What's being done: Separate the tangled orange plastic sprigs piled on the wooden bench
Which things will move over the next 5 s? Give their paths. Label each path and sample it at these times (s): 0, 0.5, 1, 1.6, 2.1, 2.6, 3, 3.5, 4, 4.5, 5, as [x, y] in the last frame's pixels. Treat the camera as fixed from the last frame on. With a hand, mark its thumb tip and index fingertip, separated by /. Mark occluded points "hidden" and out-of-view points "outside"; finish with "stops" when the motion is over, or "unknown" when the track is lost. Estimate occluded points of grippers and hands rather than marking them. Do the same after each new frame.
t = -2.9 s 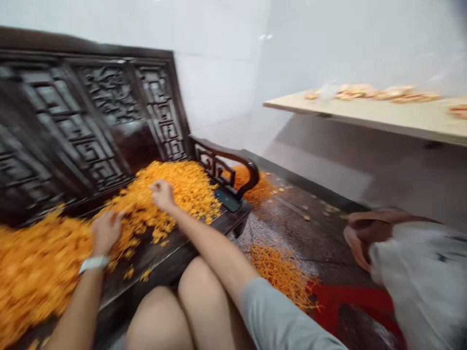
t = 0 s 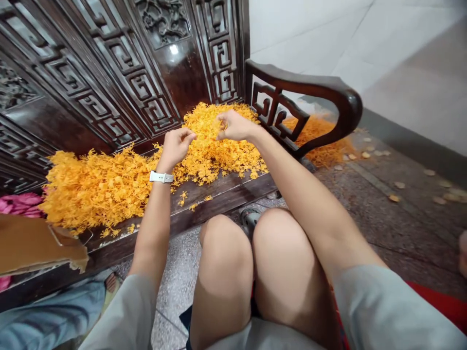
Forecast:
branched orange plastic sprig: [198, 134] [197, 133] [168, 148] [157, 122] [186, 119] [205, 111] [211, 121] [203, 119] [202, 131] [206, 132] [184, 132]
left hand: [198, 134]/[194, 141] [199, 132]/[200, 137] [171, 146]/[179, 158] [172, 138]/[180, 145] [182, 126]/[182, 116] [204, 109]/[205, 112] [216, 124]/[210, 122] [209, 112]/[206, 125] [201, 123]/[195, 131] [210, 130]/[204, 135] [188, 129]/[193, 136]

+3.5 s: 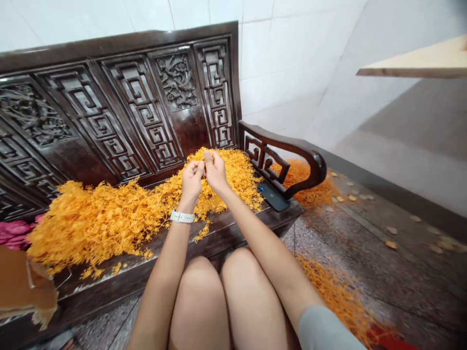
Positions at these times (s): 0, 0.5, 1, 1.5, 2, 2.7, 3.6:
branched orange plastic sprig: [201, 165] [200, 173] [203, 175] [185, 173] [181, 176] [193, 173] [181, 141]
left hand: [206, 161]/[204, 169] [200, 168]/[194, 173] [207, 174]/[201, 177] [189, 172]/[192, 177] [182, 173]/[186, 178] [214, 181]/[199, 161] [179, 159]/[176, 165]
right hand: [204, 151]/[206, 163] [201, 152]/[204, 163] [204, 156]/[207, 165] [207, 199]/[219, 202] [227, 162]/[227, 166] [195, 170]/[197, 172] [184, 176]/[189, 170]

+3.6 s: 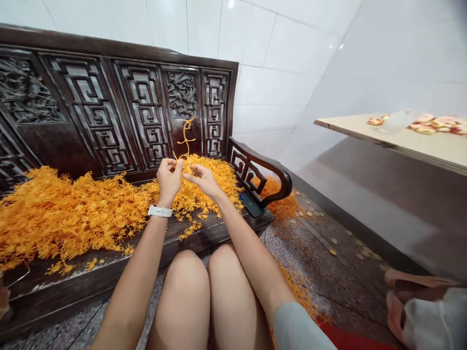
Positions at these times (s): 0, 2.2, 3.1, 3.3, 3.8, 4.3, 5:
branched orange plastic sprig: [185, 144] [140, 180] [145, 175] [144, 175] [142, 173] [134, 177] [139, 176]
left hand: [181, 159]/[177, 164] [149, 175]/[156, 181] [163, 177]/[162, 179] [160, 176]/[159, 180] [158, 176]/[157, 180] [154, 178]/[149, 184] [161, 177]/[158, 181]
right hand: [184, 174]/[188, 170] [146, 201]/[168, 203] [184, 171]/[185, 179] [184, 172]/[189, 179] [185, 173]/[189, 179] [184, 171]/[184, 177] [178, 174]/[178, 176]

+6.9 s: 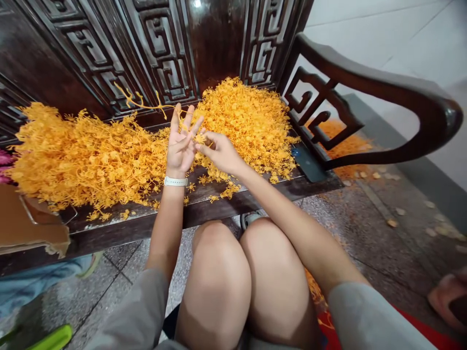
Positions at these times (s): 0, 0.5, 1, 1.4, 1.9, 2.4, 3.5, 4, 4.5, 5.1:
branched orange plastic sprig: [155, 107] [153, 117] [150, 117] [148, 117] [183, 106] [167, 107] [159, 116] [173, 112] [155, 109] [159, 119]
left hand: [192, 130]/[180, 103] [189, 123]/[179, 128] unknown
right hand: [196, 146]/[201, 147] [197, 136]/[203, 147] [172, 148]/[176, 157] [188, 141]/[200, 149] [200, 138]/[208, 148] [217, 133]/[220, 142] [219, 134]/[221, 132] [198, 159]/[198, 155] [209, 132]/[206, 129] [201, 141]/[210, 155]

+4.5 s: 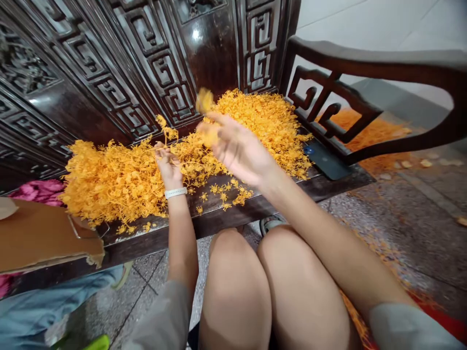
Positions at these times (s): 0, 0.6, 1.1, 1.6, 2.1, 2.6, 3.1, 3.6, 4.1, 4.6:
branched orange plastic sprig: [165, 132] [168, 141] [182, 144] [177, 148] [170, 139] [202, 156] [209, 155] [203, 154] [167, 137] [208, 156]
left hand: [171, 150]/[168, 141] [203, 152]/[194, 144] [192, 149]/[183, 147] [173, 144]/[180, 148] [190, 141]/[191, 141] [213, 153]/[213, 159] [217, 157]/[215, 159] [204, 148]/[202, 152] [178, 144]/[178, 152] [213, 158]/[207, 162]
right hand: [206, 148]/[204, 146] [205, 155]/[215, 167] [238, 257]/[242, 251] [204, 160]/[206, 160] [213, 146]/[215, 148] [221, 131]/[228, 140] [213, 148]/[216, 149] [212, 164]/[216, 166] [230, 126]/[229, 133] [211, 146]/[220, 145]

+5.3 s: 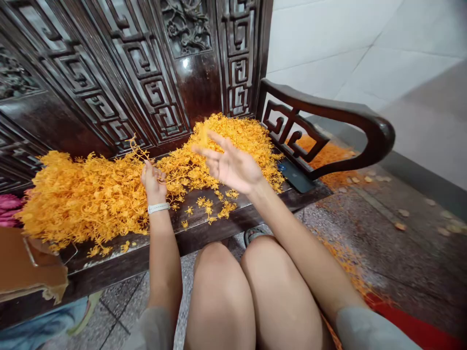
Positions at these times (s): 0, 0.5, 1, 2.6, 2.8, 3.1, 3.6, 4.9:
branched orange plastic sprig: [140, 153] [165, 156] [179, 158] [175, 156] [173, 165] [171, 159] [201, 169] [195, 175]
left hand: [145, 159]/[153, 165] [164, 157]/[165, 156] [189, 164]/[187, 155] [203, 165]/[200, 168] [192, 165]/[185, 170] [177, 160]/[176, 163] [205, 173]/[203, 171] [203, 176]/[202, 176]
right hand: [219, 152]/[206, 155] [195, 180]/[199, 178] [208, 159]/[209, 156] [203, 170]/[207, 173] [177, 233]/[185, 233] [214, 150]/[206, 150] [198, 166]/[204, 161] [197, 174]/[200, 173]

